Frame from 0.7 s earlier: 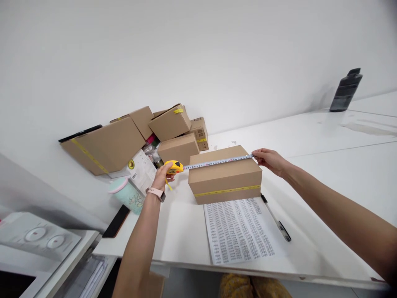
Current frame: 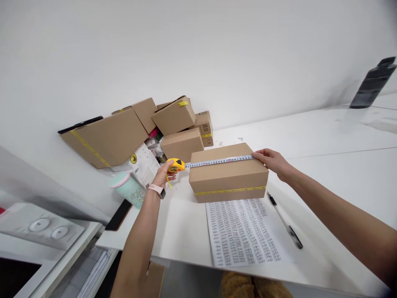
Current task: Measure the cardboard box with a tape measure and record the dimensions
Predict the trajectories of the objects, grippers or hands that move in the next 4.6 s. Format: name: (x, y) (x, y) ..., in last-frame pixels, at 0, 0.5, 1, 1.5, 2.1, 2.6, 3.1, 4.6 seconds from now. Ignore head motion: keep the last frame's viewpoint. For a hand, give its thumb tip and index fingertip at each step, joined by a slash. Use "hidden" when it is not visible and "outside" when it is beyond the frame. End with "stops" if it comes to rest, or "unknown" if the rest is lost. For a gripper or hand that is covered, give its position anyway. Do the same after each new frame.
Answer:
cardboard box with yellow tape stripe: (228, 172) (228, 172) (228, 172) (228, 172) (228, 172) (228, 172) (228, 172) (221, 162)
yellow tape measure: (176, 166) (181, 164) (180, 161) (250, 238) (258, 213) (260, 214) (185, 211) (243, 186)
left hand: (175, 160)/(176, 165) (179, 158)/(181, 165) (181, 158)/(178, 161) (249, 241)/(250, 221) (247, 202)/(262, 203) (252, 202)/(262, 202) (188, 210)/(181, 197) (245, 169)/(244, 178)
right hand: (250, 154)/(256, 157) (250, 154)/(256, 157) (253, 147)/(262, 153) (229, 139)/(234, 145) (226, 145)/(228, 149) (226, 146)/(228, 149) (262, 135)/(255, 141) (225, 130)/(223, 134)

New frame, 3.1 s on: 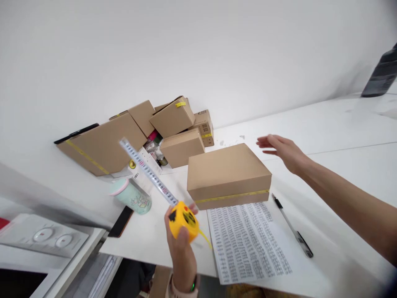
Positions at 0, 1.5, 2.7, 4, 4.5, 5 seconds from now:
cardboard box with yellow tape stripe: (228, 176) (222, 165) (221, 161) stops
yellow tape measure: (183, 222) (244, 194) (256, 215) (222, 210) stops
black and clear pen: (292, 225) (292, 225) (292, 225) (333, 219) (330, 236) (325, 230)
left hand: (185, 222)/(179, 206) (244, 177)/(245, 184) (275, 216)/(254, 199) (270, 246)/(269, 221) (269, 234)/(268, 225) (269, 233)/(269, 225)
right hand: (264, 135)/(257, 142) (224, 131)/(223, 134) (231, 121)/(229, 120) (294, 205)/(285, 203) (276, 221)/(275, 222) (275, 221)/(287, 231)

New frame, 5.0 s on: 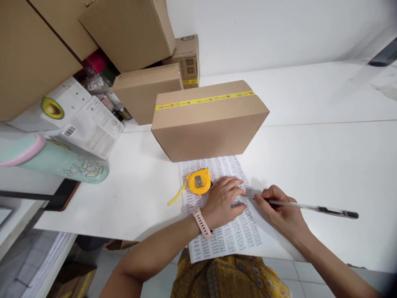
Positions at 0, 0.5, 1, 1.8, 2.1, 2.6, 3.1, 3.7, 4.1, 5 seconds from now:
black and clear pen: (303, 206) (300, 208) (303, 205) (300, 204) (301, 204) (301, 204) (302, 205) (302, 204) (302, 204) (310, 212)
right hand: (255, 195)/(264, 204) (253, 197)/(261, 203) (255, 196)/(264, 203) (255, 195)/(264, 203) (255, 195)/(265, 203) (256, 194)/(266, 202) (256, 194)/(266, 201) (257, 193)/(266, 202) (258, 193)/(268, 202) (264, 188)/(266, 189)

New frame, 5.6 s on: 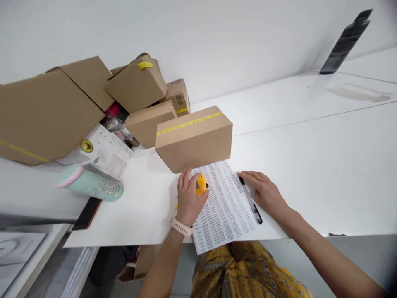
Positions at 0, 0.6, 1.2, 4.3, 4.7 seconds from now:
cardboard box with yellow tape stripe: (195, 139) (195, 139) (196, 142) (211, 189) (211, 189)
yellow tape measure: (200, 185) (150, 175) (148, 169) (136, 190) (127, 206)
left hand: (205, 189)/(202, 176) (153, 177)/(151, 169) (139, 162)/(148, 163) (135, 188)/(147, 181) (120, 221)/(138, 185)
right hand: (259, 187)/(237, 175) (249, 176)/(244, 162) (230, 131)/(226, 133) (232, 148)/(242, 159) (242, 109)/(250, 126)

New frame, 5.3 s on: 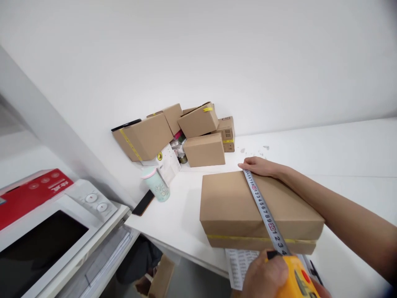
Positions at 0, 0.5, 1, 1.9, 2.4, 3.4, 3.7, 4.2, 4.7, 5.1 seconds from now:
cardboard box with yellow tape stripe: (257, 211) (257, 211) (257, 211) (240, 175) (237, 172) (237, 173) (238, 173) (237, 173) (235, 173) (236, 170)
yellow tape measure: (294, 280) (302, 289) (252, 246) (197, 199) (233, 221) (267, 260) (262, 259) (240, 249) (233, 268) (239, 276)
left hand: (265, 255)/(291, 258) (298, 278)/(309, 274) unknown
right hand: (236, 166)/(249, 170) (235, 171)/(249, 172) (264, 140)/(262, 150) (257, 155)/(260, 156) (252, 152)/(241, 140) (249, 150)/(237, 148) (249, 150)/(238, 148) (249, 150)/(237, 143) (251, 144)/(246, 146) (275, 170)/(264, 182)

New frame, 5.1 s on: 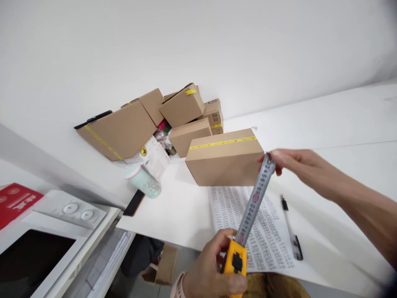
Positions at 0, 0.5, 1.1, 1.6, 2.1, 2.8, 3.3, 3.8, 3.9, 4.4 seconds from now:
cardboard box with yellow tape stripe: (225, 158) (225, 158) (222, 143) (225, 166) stops
yellow tape measure: (236, 265) (195, 207) (178, 183) (173, 185) (215, 153) (212, 155) stops
black and clear pen: (291, 227) (291, 227) (291, 227) (291, 227) (301, 232) (332, 228) (321, 219) (315, 218) stops
left hand: (248, 289)/(240, 238) (200, 201)/(192, 180) (174, 177)/(181, 163) (176, 177)/(171, 164) (221, 158)/(217, 138) (266, 222)/(270, 222) (268, 226)/(274, 226) stops
right hand: (267, 154)/(255, 168) (276, 167)/(262, 166) (252, 147)/(250, 131) (274, 181)/(277, 176) (289, 211)/(284, 213) (300, 208)/(290, 205) (280, 217)/(284, 219) (279, 216)/(288, 225) stops

